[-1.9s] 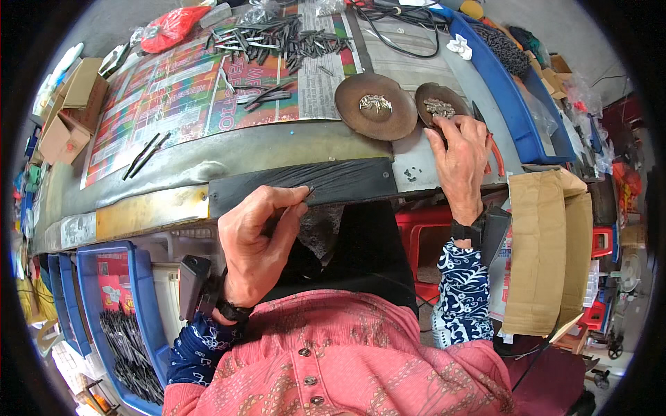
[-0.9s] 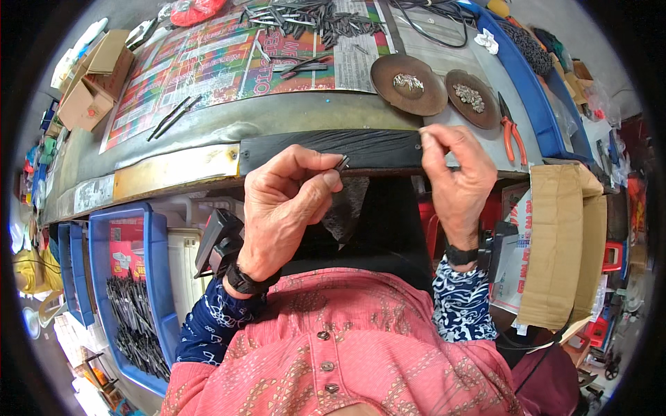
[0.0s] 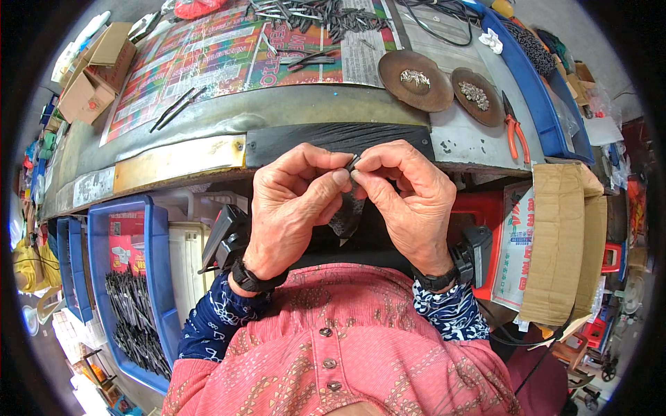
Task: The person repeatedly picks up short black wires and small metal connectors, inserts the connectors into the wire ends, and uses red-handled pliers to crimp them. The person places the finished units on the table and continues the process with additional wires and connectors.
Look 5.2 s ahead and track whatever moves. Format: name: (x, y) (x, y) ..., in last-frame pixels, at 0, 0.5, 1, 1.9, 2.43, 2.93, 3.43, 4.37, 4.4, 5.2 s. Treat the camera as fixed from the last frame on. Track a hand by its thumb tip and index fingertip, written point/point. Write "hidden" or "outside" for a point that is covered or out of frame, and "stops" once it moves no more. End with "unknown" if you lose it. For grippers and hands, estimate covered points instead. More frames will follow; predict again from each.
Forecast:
long black wire piece: (350, 165) (350, 170) (349, 173) (349, 166) (343, 165) (344, 166) (345, 170) (309, 143) (308, 142) (312, 147)
small metal connector: (353, 170) (352, 172) (354, 175) (350, 170) (348, 167) (350, 169) (351, 171) (314, 143) stops
left hand: (342, 175)/(348, 162) (341, 179)/(346, 166) (338, 183)/(339, 179) (329, 174)/(339, 166) (334, 178)/(339, 162) (339, 180)/(342, 165) (336, 185)/(342, 169) (305, 156)/(306, 144) stops
right hand: (359, 173)/(361, 164) (356, 170)/(369, 157) (358, 176)/(379, 157) (360, 170)/(361, 156) (354, 169)/(359, 157) (344, 170)/(356, 166) (357, 138)/(379, 110) (380, 61)/(386, 56) (379, 56)/(385, 51) (370, 37)/(369, 32)

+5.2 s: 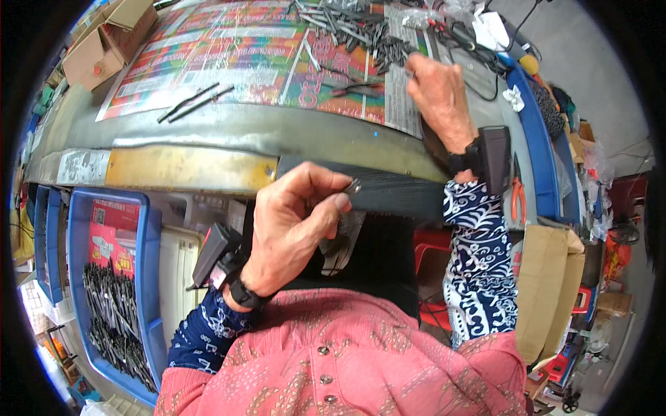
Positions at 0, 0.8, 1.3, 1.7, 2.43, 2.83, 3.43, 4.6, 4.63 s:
long black wire piece: (351, 188) (376, 222) (386, 232) (384, 233) (382, 234) (382, 233) (381, 217) (388, 183) (388, 183)
red-handled pliers: (517, 185) (517, 185) (517, 185) (517, 185) (517, 185) (517, 185) (517, 185) (543, 199) (540, 204)
short black wire piece: hidden (414, 204) (429, 218) (404, 229) (401, 228) (398, 230) (405, 203) (412, 168) (413, 169)
left hand: (341, 198)/(346, 186) (370, 228)/(368, 222) (381, 239)/(376, 228) (378, 242)/(375, 231) (376, 242)/(374, 233) (374, 242)/(373, 238) (380, 226)/(377, 218) (391, 187)/(392, 177) (392, 188)/(391, 178)
right hand: (415, 76)/(414, 70) (411, 212)/(415, 191) (416, 227)/(424, 208) (414, 215)/(420, 209) (412, 211)/(414, 208) (406, 214)/(410, 214) (444, 207)/(448, 193) (531, 217)/(551, 210) (517, 217)/(540, 209)

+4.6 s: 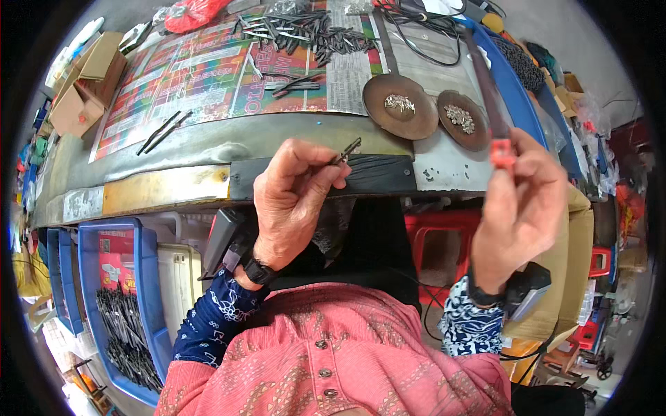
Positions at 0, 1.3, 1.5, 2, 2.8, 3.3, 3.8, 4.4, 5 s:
long black wire piece: (330, 165) (317, 175) (312, 182) (277, 186) (200, 143) (172, 129) (180, 122) (175, 128) (169, 137)
red-handled pliers: (502, 148) (471, 153) (498, 149) (499, 149) (496, 142) (490, 142) (498, 145) stops
short black wire piece: (353, 146) (353, 157) (350, 157) (296, 173) (332, 157) (182, 124) (190, 115) stops
left hand: (336, 169)/(332, 160) (337, 173)/(334, 163) (334, 177)/(334, 164) (272, 183)/(280, 174) (311, 170)/(315, 166) (180, 133)/(178, 131) (177, 126)/(178, 124) (189, 125)/(185, 122) (240, 126)/(236, 122)
right hand: (479, 170)/(507, 155) (457, 168)/(467, 165) (484, 160)/(494, 168) (491, 153)/(501, 159) (490, 145)/(500, 153) (490, 148)/(500, 147) (410, 135)/(423, 117) (389, 142)/(404, 115) (399, 144)/(408, 123)

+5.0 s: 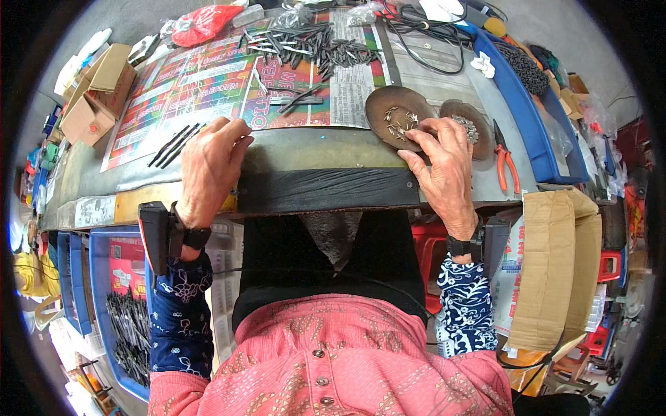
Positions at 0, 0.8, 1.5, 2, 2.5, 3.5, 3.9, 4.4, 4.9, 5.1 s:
long black wire piece: (302, 99) (308, 94) (284, 134) (308, 159) (344, 206) (346, 208) (351, 213) (368, 203) (358, 179) (355, 179)
small metal connector: hidden hidden hidden (394, 176) (352, 202) (351, 203) (355, 207) hidden hidden hidden
left hand: (249, 139)/(244, 136) (292, 104)/(288, 99) (275, 136)/(272, 131) (305, 177)/(300, 170) (341, 224)/(340, 213) (337, 228)/(334, 213) (343, 235)/(341, 221) (351, 214)/(364, 197) (337, 193)/(355, 178) (338, 192)/(351, 179)
right hand: (405, 154)/(413, 133) (415, 153)/(420, 148) (424, 156)/(427, 148) (397, 183)/(398, 176) (365, 208)/(362, 198) (359, 209)/(365, 195) (356, 213)/(361, 194) (372, 206)/(370, 194) (457, 147)/(469, 131) (449, 146)/(464, 129)

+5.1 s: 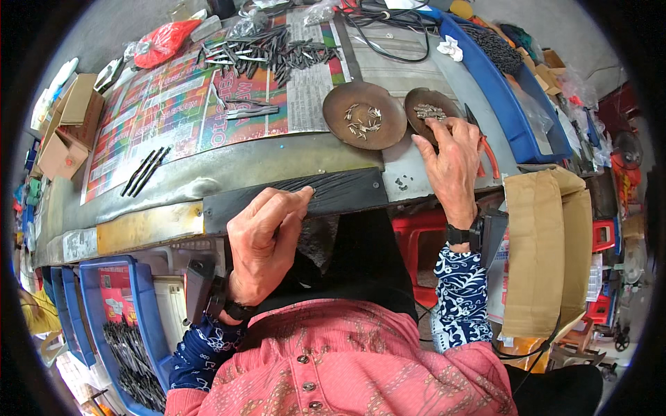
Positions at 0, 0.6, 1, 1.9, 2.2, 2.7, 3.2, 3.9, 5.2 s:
long black wire piece: (311, 191) (307, 200) (310, 212) (306, 228) (306, 227) (297, 223) (298, 225) (287, 228) (260, 206)
small metal connector: hidden hidden (313, 218) (312, 230) (311, 229) (304, 224) (305, 226) (292, 227) (265, 206)
left hand: (296, 206)/(306, 193) (302, 214)/(305, 201) (303, 224)/(306, 209) (299, 241)/(301, 231) (293, 238)/(298, 230) (291, 237)/(293, 222) (293, 238)/(296, 225) (282, 236)/(285, 223) (255, 220)/(256, 205)
right hand: (416, 140)/(430, 121) (405, 157)/(407, 151) (319, 223)/(321, 213) (314, 231)/(328, 212) (317, 226)/(328, 210) (302, 227)/(311, 221) (299, 234)/(311, 192) (290, 203)/(302, 174) (299, 73)/(288, 70)

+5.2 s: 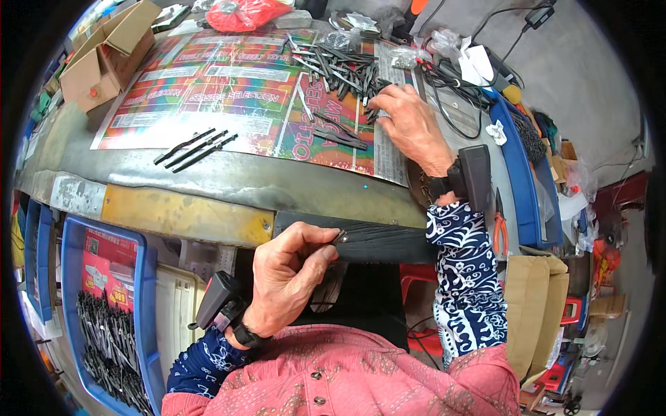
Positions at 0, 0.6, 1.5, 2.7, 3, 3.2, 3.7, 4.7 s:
long black wire piece: (339, 238) (339, 238) (342, 238) (369, 275) (369, 275) (369, 275) (366, 276) (363, 256)
short black wire piece: hidden hidden (366, 249) (391, 272) (387, 272) (386, 271) (382, 272) (380, 241)
left hand: (330, 250)/(336, 236) (330, 250)/(334, 238) (344, 250)/(341, 234) (364, 282)/(360, 275) (364, 284)/(359, 274) (364, 284)/(360, 277) (362, 283)/(358, 279) (360, 262)/(360, 253)
right hand: (385, 116)/(376, 108) (391, 132)/(394, 130) (367, 253)/(373, 227) (405, 258)/(399, 255) (402, 257)/(398, 253) (399, 256)/(396, 252) (394, 259)/(390, 257) (496, 229)/(505, 223)

